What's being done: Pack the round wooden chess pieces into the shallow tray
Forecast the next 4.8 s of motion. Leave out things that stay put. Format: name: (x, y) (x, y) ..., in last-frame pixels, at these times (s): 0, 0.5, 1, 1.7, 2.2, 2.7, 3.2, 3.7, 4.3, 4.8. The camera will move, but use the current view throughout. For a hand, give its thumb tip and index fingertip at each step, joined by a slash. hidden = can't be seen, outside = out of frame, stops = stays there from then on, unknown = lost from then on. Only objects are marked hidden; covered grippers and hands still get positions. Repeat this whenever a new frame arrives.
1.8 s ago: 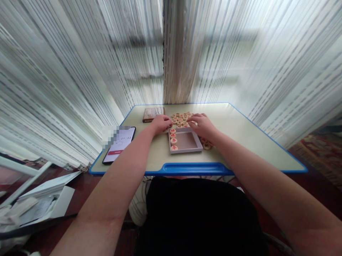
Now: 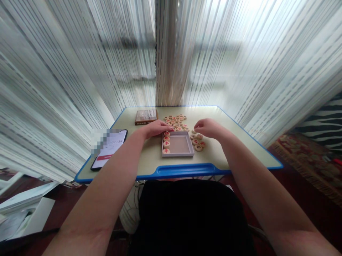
round wooden chess piece with red character: (199, 137) (200, 136) (195, 128) (173, 138) (172, 141) (168, 144) (164, 147) (164, 148) stops
right hand: (195, 127)/(194, 128) (198, 134)/(202, 137) (194, 127)/(192, 125) (188, 133)/(184, 134) (174, 143)/(171, 140) (172, 146)/(169, 143) (169, 149)/(163, 146) (168, 149)/(164, 149) (197, 121)/(192, 121) (196, 129)/(196, 130)

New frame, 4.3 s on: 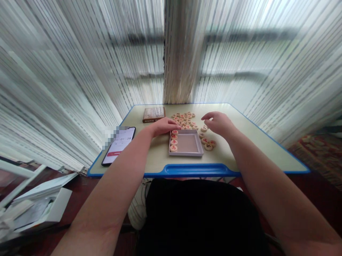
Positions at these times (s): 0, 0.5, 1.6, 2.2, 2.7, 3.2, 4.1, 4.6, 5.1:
left hand: (182, 130)/(181, 130) (184, 129)/(182, 131) (176, 122)/(179, 118) (182, 117)/(183, 123) (182, 116)/(183, 125) (182, 119)/(183, 125) (169, 121)/(177, 121) (170, 123)/(177, 125) (177, 128)/(180, 129)
right hand: (208, 120)/(202, 120) (206, 128)/(205, 130) (194, 125)/(188, 127) (192, 124)/(190, 125) (191, 126)/(190, 126) (191, 126)/(189, 126) (183, 123)/(177, 125) (184, 124)/(180, 123) (187, 126)/(183, 123)

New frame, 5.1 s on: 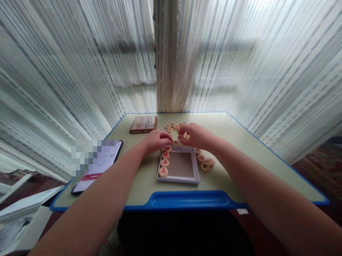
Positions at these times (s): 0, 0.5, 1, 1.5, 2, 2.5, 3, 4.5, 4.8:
round wooden chess piece with red character: (185, 137) (174, 152) stops
left hand: (169, 142)/(173, 143) (166, 148)/(174, 145) (165, 146)/(172, 146) (165, 146)/(171, 145) (167, 143)/(172, 144) (170, 129)/(171, 129) (169, 129)/(171, 132) (169, 133)/(168, 133) (168, 135)/(168, 134)
right hand: (180, 139)/(177, 136) (176, 153)/(175, 154) (175, 152)/(174, 153) (175, 151)/(171, 152) (193, 127)/(188, 125) (183, 132)/(182, 132) (182, 133)/(180, 131) (174, 148)/(169, 144) (175, 148)/(172, 145)

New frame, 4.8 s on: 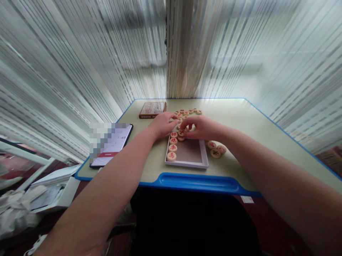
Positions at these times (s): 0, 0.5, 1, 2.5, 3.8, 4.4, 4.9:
left hand: (178, 120)/(178, 120) (175, 123)/(176, 127) (168, 121)/(174, 122) (176, 119)/(182, 118) (173, 121)/(181, 119) (172, 121)/(180, 121) (181, 121)/(183, 123)
right hand: (185, 134)/(181, 131) (185, 135)/(179, 134) (188, 129)/(183, 131) (191, 120)/(189, 122) (188, 123)/(186, 123) (185, 123)/(184, 124) (187, 124)/(185, 121)

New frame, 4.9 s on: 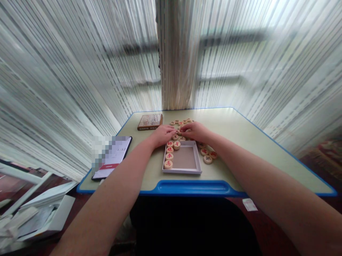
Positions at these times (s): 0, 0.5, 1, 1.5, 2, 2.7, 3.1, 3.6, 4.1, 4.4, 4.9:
round wooden chess piece with red character: (177, 144) (177, 144) (176, 147) (178, 152) (179, 156) (178, 144) stops
round wooden chess piece with red character: (178, 132) (185, 137) (180, 154) (184, 159) (187, 161) stops
left hand: (176, 131)/(178, 132) (174, 129)/(175, 129) (175, 135)/(172, 137) stops
right hand: (181, 133)/(180, 130) (184, 138)/(183, 136) (184, 156)/(184, 152) (181, 156)/(181, 152) (181, 158)/(180, 155) (175, 147)/(179, 142) (182, 147)/(176, 144) (182, 148)/(177, 144) (181, 147)/(177, 144) (178, 146)/(177, 143) (178, 147)/(177, 143)

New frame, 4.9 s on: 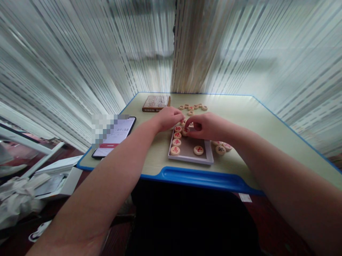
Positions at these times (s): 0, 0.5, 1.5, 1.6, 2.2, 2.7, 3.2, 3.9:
round wooden chess piece with red character: (198, 150) (198, 150) (195, 143) (192, 146) (186, 139) stops
left hand: (184, 117)/(182, 123) (178, 116)/(180, 122) (180, 124)/(174, 124) (179, 123)/(174, 123) (179, 122)/(173, 123) (178, 123)/(174, 124) (180, 124)/(175, 124) (195, 109)/(193, 108)
right hand: (187, 133)/(186, 129) (191, 134)/(190, 131) (196, 144)/(193, 143) (195, 145)/(189, 144) (188, 140)/(188, 140) (192, 139)/(191, 139) (195, 140)/(194, 140) (211, 97)/(207, 100)

